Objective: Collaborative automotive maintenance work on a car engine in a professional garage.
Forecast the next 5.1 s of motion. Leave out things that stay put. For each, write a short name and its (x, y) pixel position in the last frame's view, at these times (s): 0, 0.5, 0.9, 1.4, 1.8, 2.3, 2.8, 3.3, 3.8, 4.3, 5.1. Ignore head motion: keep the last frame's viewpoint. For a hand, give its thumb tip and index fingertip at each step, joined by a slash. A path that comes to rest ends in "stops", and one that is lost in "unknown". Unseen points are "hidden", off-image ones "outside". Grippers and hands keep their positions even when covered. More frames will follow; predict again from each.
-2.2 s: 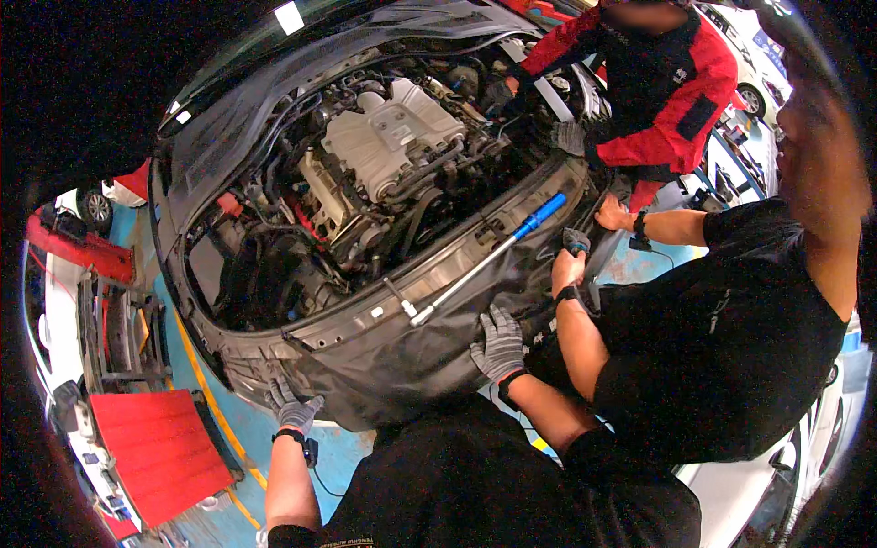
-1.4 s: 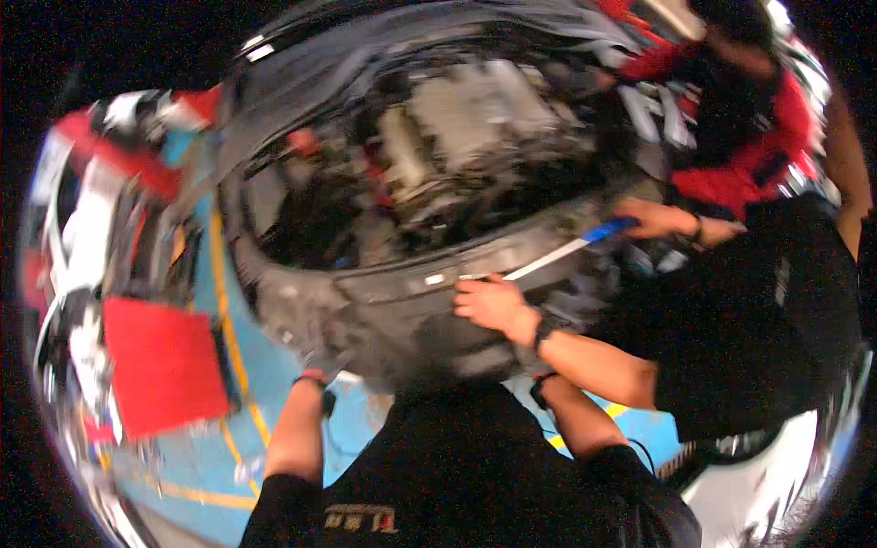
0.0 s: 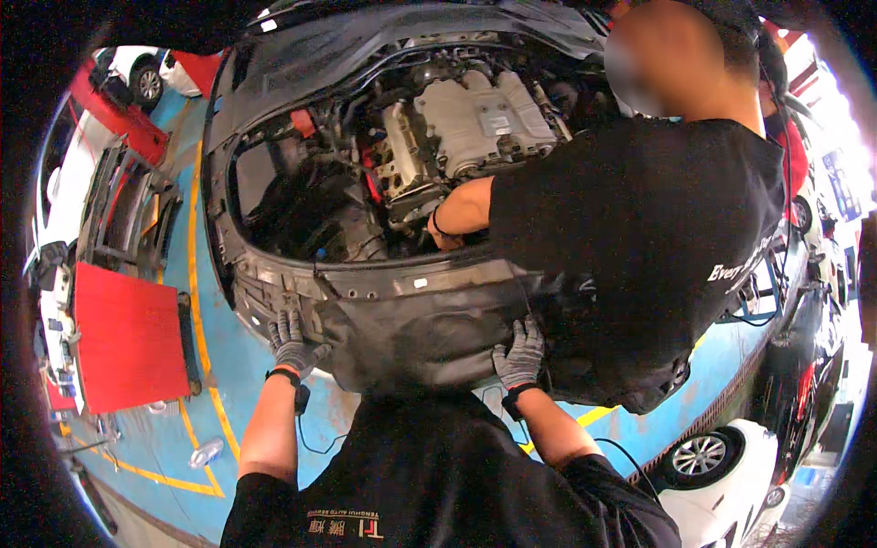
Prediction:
left hand: (322, 353)/(294, 311) (333, 350)/(294, 311) (330, 352)/(293, 311) (285, 307)/(262, 282) (287, 300)/(268, 270) (290, 300)/(271, 269) (287, 295)/(269, 271) (284, 288)/(265, 264) (286, 294)/(268, 266) (284, 293)/(264, 267) (286, 300)/(268, 273)
right hand: (500, 348)/(519, 322) (503, 349)/(523, 321) (501, 351)/(521, 322) (493, 396)/(510, 377) (478, 449)/(490, 448) (471, 431)/(482, 430) (464, 431)/(475, 429) (459, 432)/(468, 430) (451, 426)/(465, 423) stops

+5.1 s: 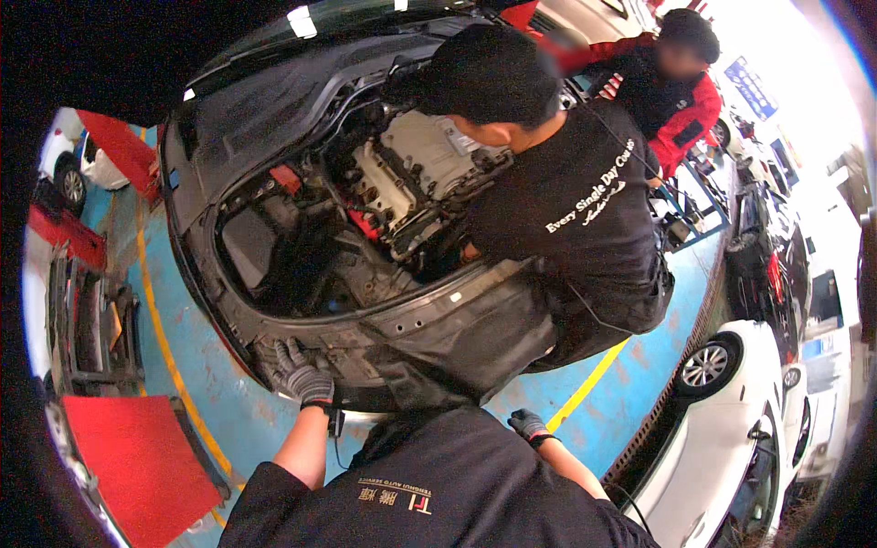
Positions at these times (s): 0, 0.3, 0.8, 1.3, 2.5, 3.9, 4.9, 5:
right hand: (508, 420)/(511, 416) (514, 427)/(514, 421) (512, 421)/(517, 417) (513, 428)/(515, 420) (508, 422)/(514, 418) (490, 394)/(496, 393) (503, 415)/(508, 411) (502, 414)/(508, 410)

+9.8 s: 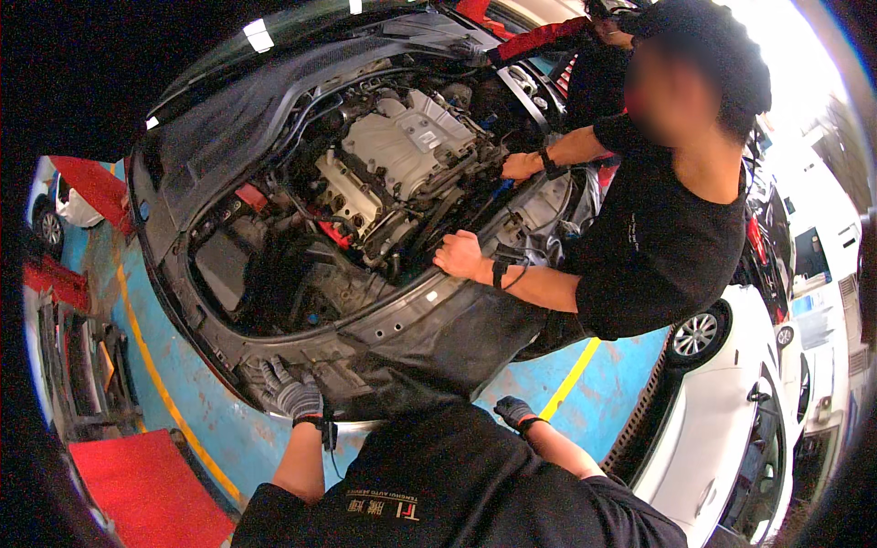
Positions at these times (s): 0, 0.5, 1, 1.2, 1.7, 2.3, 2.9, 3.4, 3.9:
right hand: (493, 413)/(495, 408) (493, 412)/(496, 409) (492, 413)/(495, 409) (493, 413)/(496, 410) (494, 413)/(495, 409) (490, 411)/(493, 408) (493, 389)/(498, 381) (511, 337)/(520, 313) (500, 341)/(509, 308)

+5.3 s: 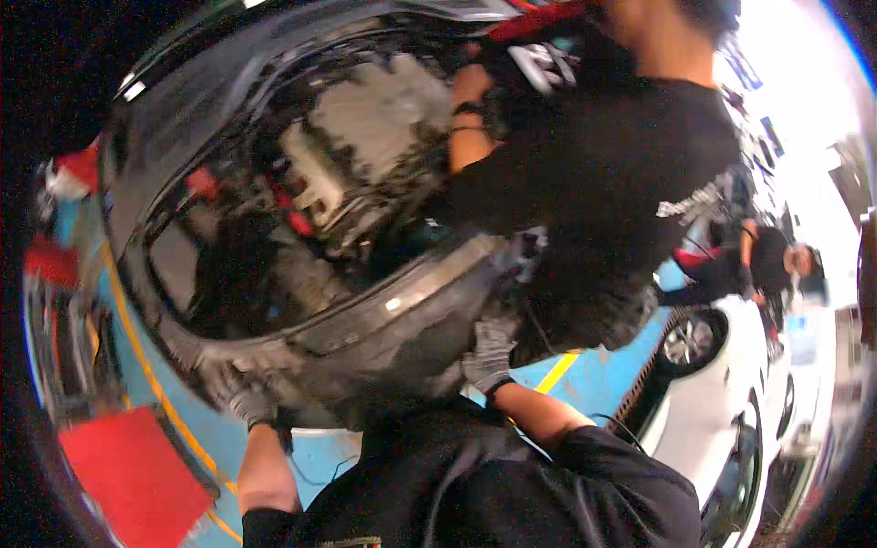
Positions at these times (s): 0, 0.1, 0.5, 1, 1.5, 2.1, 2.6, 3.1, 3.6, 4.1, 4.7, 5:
left hand: (257, 386)/(233, 368) (263, 392)/(241, 372) (240, 366)/(217, 357) (243, 369)/(222, 364) (241, 367)/(219, 360) (244, 374)/(218, 360) (257, 386)/(230, 363) stops

